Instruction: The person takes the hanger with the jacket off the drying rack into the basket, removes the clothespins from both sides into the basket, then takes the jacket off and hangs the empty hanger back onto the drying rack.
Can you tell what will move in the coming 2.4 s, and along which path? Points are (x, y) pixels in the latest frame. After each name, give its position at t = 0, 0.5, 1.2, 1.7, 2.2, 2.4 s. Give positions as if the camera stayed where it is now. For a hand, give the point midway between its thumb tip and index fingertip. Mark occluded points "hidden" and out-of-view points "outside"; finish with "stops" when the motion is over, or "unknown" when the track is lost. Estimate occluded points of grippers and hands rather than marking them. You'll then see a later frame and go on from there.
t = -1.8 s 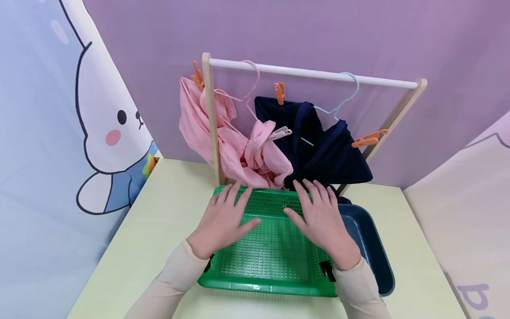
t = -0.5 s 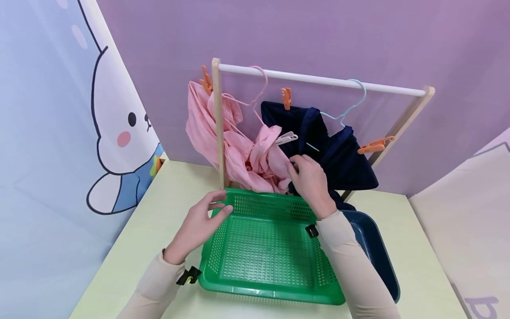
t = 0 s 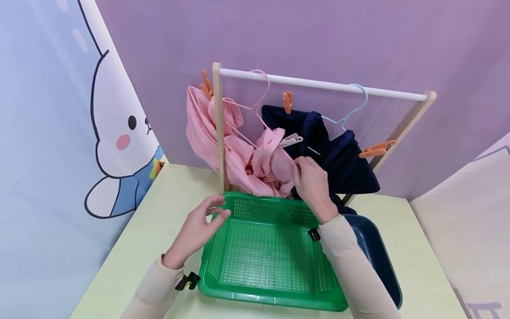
pink jacket: (241, 155) (249, 154) (270, 160) (283, 169) (292, 176) (293, 173)
pink hanger: (249, 125) (258, 126) (292, 143) (309, 162) (313, 169) (314, 165)
white clothespin: (292, 140) (303, 139) (340, 158) (363, 179) (369, 186) (372, 178)
orange clothespin: (206, 85) (211, 80) (243, 100) (253, 122) (250, 139) (249, 134)
left hand: (226, 204) (227, 203) (229, 201) (222, 186) (225, 140) (229, 132)
right hand: (292, 163) (303, 162) (340, 181) (363, 195) (373, 198) (376, 192)

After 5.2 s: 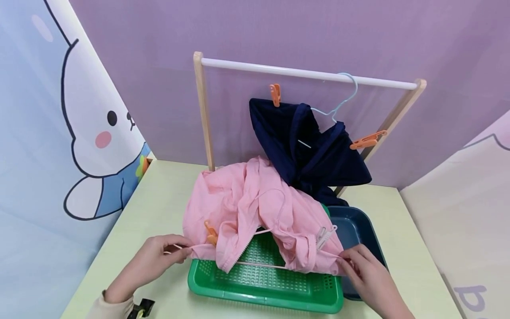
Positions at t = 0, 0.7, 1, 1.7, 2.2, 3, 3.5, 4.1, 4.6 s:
white clothespin: (326, 237) (327, 241) (325, 241) (325, 242) (339, 235) (346, 213) (343, 215) (331, 219) (331, 219)
right hand: (338, 263) (331, 241) (326, 241) (328, 244) (344, 236) (347, 211) (344, 215) (345, 214) (338, 212)

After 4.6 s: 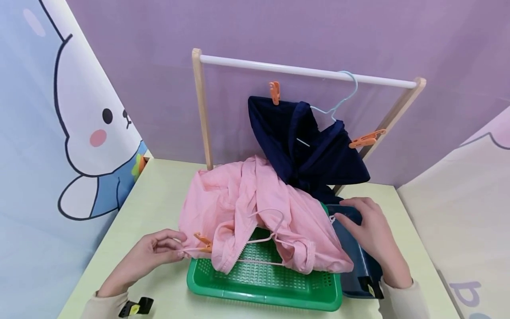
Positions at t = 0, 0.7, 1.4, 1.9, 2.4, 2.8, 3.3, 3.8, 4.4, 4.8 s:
pink hanger: (269, 248) (268, 247) (275, 230) (274, 244) (274, 245) (271, 241) (270, 243) (272, 244) (266, 242) (267, 242)
orange clothespin: (204, 243) (204, 243) (204, 243) (205, 241) (204, 241) (201, 243) (198, 244) (200, 255) (244, 260) (283, 246)
right hand: (338, 211) (301, 235) (222, 252) (202, 248) (202, 249) (201, 248) (198, 248) (198, 258) (244, 265) (287, 251)

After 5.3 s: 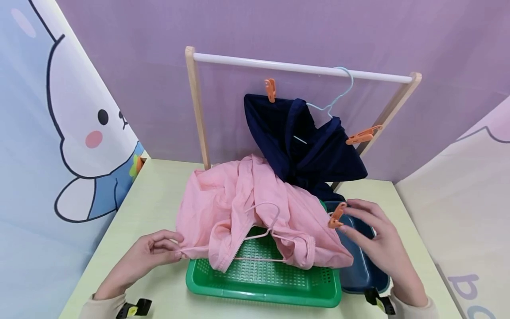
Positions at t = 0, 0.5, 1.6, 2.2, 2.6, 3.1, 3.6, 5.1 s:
orange clothespin: (337, 215) (352, 221) hidden hidden hidden hidden hidden hidden
right hand: (341, 222) (352, 224) (353, 228) (323, 247) (315, 250) (315, 250) (315, 249) (299, 241)

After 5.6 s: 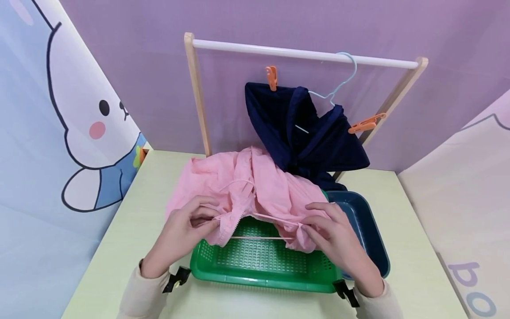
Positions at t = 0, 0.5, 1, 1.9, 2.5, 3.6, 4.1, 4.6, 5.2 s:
pink jacket: (253, 195) (252, 195) (252, 195) (256, 201) (257, 203) (261, 204) (260, 211) stops
pink hanger: (249, 222) (237, 220) (233, 216) (251, 216) (283, 221) (328, 224) (348, 222) (344, 214) (330, 191)
left hand: (217, 215) (203, 212) (196, 209) (215, 209) (250, 212) (268, 217) (222, 226) (191, 237) (194, 254)
right hand: (301, 228) (321, 228) (333, 229) (314, 230) (303, 220) (351, 223) (374, 222) (369, 213) (352, 190)

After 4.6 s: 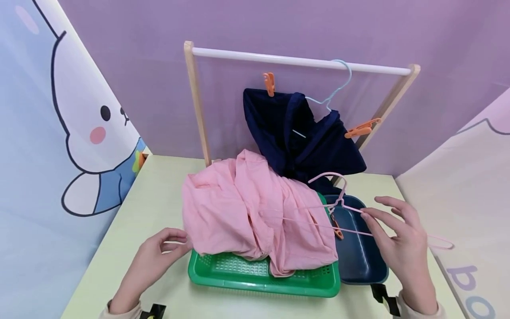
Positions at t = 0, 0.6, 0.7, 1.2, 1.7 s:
pink hanger: (340, 217) (327, 194) (325, 188) (307, 151) (287, 127)
left hand: (189, 240) (192, 257) stops
right hand: (364, 216) (348, 194) (345, 187) (328, 150) (306, 124)

